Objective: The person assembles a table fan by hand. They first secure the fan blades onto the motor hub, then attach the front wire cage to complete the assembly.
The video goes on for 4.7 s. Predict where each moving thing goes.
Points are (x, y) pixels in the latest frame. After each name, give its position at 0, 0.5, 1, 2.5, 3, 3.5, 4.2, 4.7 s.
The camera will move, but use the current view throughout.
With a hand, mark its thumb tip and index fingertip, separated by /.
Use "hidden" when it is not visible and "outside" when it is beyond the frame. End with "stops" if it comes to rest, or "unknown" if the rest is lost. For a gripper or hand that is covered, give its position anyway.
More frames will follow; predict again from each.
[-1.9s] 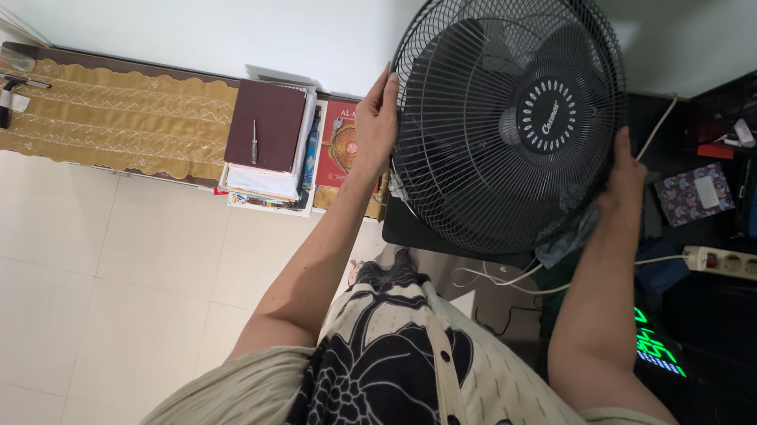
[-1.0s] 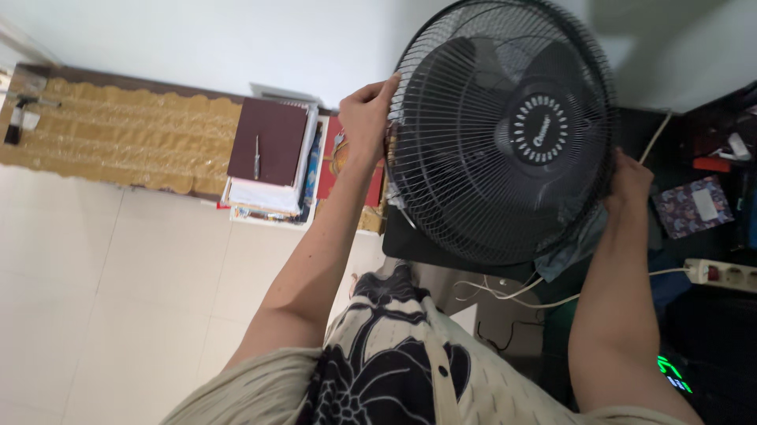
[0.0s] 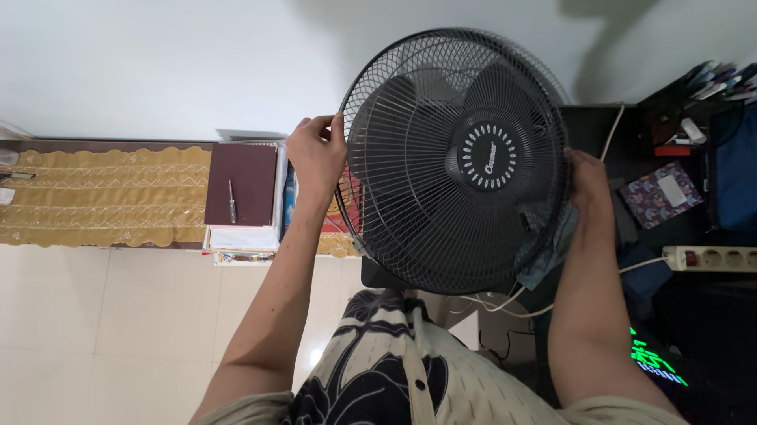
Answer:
black wire front fan cage: (464, 158) (466, 160) (468, 154) (468, 144) (465, 142) (469, 141) (465, 139) (469, 133)
left hand: (338, 116)/(334, 122) (340, 115)/(339, 120) (346, 106)/(347, 109) (338, 110)/(338, 108) (341, 168)/(332, 156) (342, 167)/(334, 154) (345, 161)/(341, 159) (344, 153)/(341, 145)
right hand: (567, 150)/(557, 152) (569, 156)/(561, 159) (570, 152)/(559, 155) (569, 142)/(562, 144) (570, 141)/(567, 145) (573, 143)/(580, 147) (572, 143)/(566, 144) (572, 139)/(570, 146)

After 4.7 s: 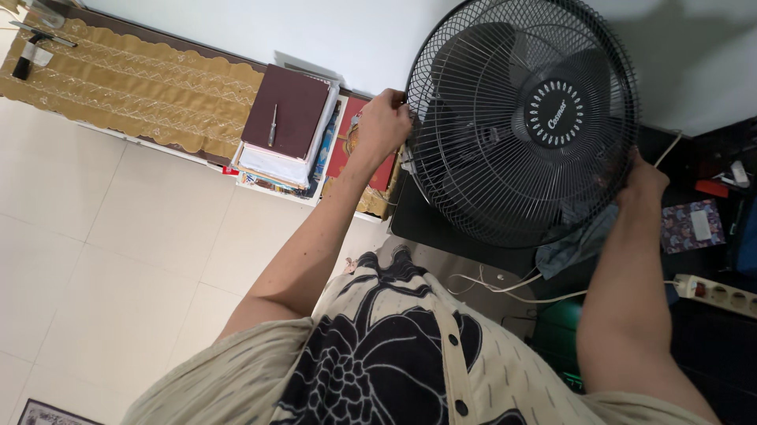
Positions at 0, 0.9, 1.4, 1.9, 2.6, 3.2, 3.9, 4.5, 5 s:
black wire front fan cage: (532, 117) (513, 131) (516, 131) (501, 123) (495, 118) (496, 117) (507, 119) (509, 122) (515, 116)
left hand: (403, 106)/(400, 98) (440, 18)/(432, 23) outside/(452, 2) outside outside outside (465, 40)/(423, 21) (467, 45)/(433, 36) (470, 41)/(439, 32)
right hand: (633, 149)/(627, 156) (629, 148)/(620, 143) (640, 111)/(628, 114) (616, 32)/(611, 38) (596, 3)/(585, 24) (611, 11)/(600, 31) (634, 136)/(607, 136) (634, 147)/(606, 146) (600, 207)/(578, 194)

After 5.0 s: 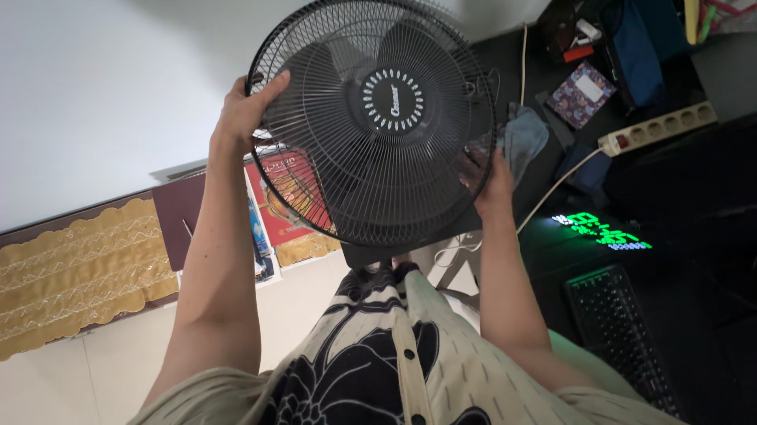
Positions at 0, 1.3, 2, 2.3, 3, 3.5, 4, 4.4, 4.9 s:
black wire front fan cage: (378, 114) (380, 104) (388, 103) (388, 103) (394, 110) (389, 102) stops
left hand: (285, 78)/(264, 80) (293, 70)/(253, 63) (296, 65)/(268, 71) (298, 64)/(262, 64) (282, 62)/(264, 64) (281, 170)/(281, 164) (283, 158)/(283, 161) (297, 188)/(301, 181) (298, 181)/(295, 176)
right hand: (502, 149)/(481, 146) (498, 138)/(496, 134) (497, 146)/(492, 150) (500, 144)/(494, 148) (499, 148)/(490, 142) (494, 139)/(488, 135) (493, 137)/(485, 129) (491, 134)/(485, 126) (495, 139)/(487, 127)

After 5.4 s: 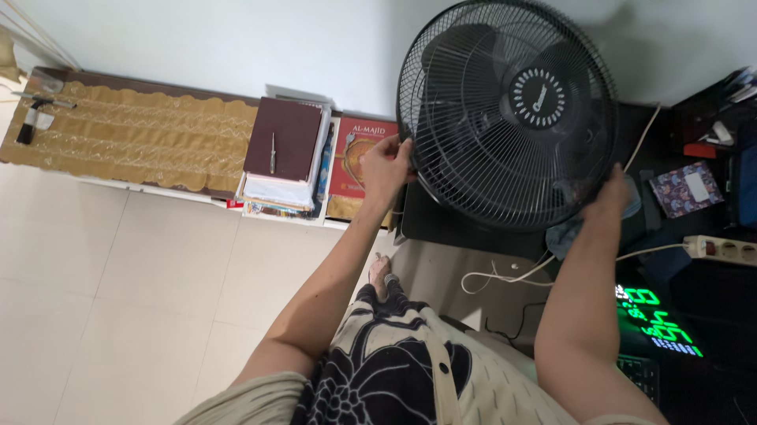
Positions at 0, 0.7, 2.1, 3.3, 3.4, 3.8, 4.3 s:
black wire front fan cage: (517, 109) (507, 121) (491, 131) (490, 127) (493, 127) stops
left hand: (409, 142)/(405, 135) (392, 134)/(387, 116) (365, 125)/(366, 124) (362, 128)/(364, 132) (365, 129)/(364, 129) stops
right hand: (619, 162)/(602, 164) (629, 149)/(590, 149) (606, 151)/(610, 135) (607, 132)/(598, 134) (609, 140)/(600, 138) (604, 144)/(594, 145) (611, 144)/(606, 137)

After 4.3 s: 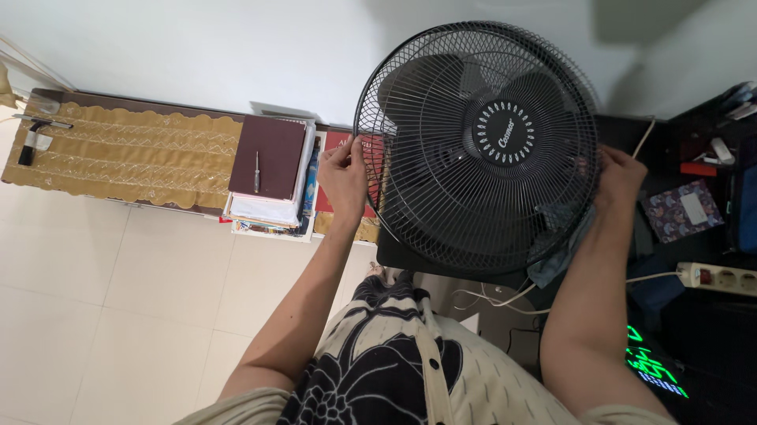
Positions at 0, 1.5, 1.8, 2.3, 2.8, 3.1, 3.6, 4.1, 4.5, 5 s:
black wire front fan cage: (484, 142) (484, 133) (483, 132) (483, 132) (477, 130) (475, 125) (473, 122) (472, 123) (476, 123) (482, 124)
left hand: (358, 141)/(354, 137) (352, 129)/(353, 131) (354, 128)/(355, 130) (358, 129)/(358, 132) (349, 132)/(352, 135) (346, 129)/(349, 132) (346, 126)/(347, 133) (346, 128)/(348, 132) (354, 129)/(346, 128) (352, 132)/(349, 125)
right hand: (601, 151)/(595, 145) (596, 143)/(591, 137) (598, 144)/(592, 137) (595, 140)/(583, 136) (596, 135)/(582, 133) (599, 141)/(579, 140) (604, 157)/(581, 150) (603, 153)/(580, 145) (606, 154)/(586, 145) (606, 161)/(588, 148)

